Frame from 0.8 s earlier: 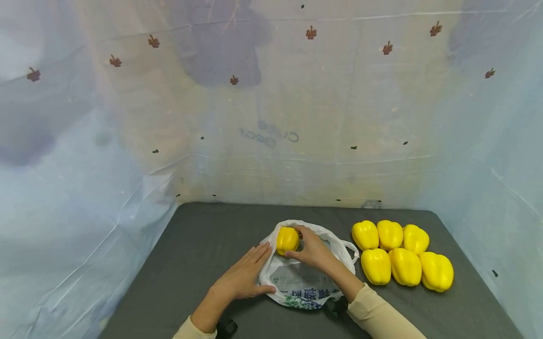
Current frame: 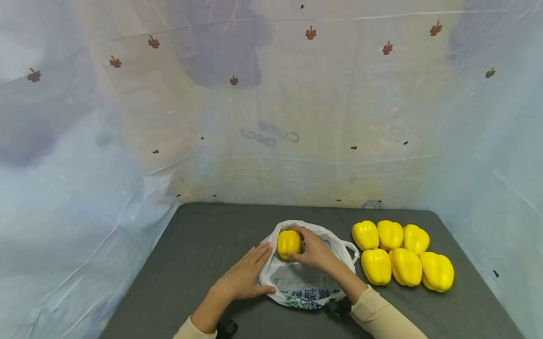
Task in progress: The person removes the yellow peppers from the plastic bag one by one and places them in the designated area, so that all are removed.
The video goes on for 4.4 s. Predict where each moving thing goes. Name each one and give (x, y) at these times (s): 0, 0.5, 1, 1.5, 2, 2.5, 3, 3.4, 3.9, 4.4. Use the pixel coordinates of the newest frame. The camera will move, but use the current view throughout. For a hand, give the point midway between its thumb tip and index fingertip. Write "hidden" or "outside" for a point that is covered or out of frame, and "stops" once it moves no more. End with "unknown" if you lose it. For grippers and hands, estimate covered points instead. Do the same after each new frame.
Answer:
yellow bell pepper: (289, 245) (295, 247) (304, 247) (317, 250) (330, 258) (341, 267) (352, 280) (362, 290) (376, 301) (385, 303)
right hand: (287, 244) (294, 246) (305, 248) (317, 250) (330, 258) (341, 267) (354, 278) (365, 288) (379, 296) (387, 300)

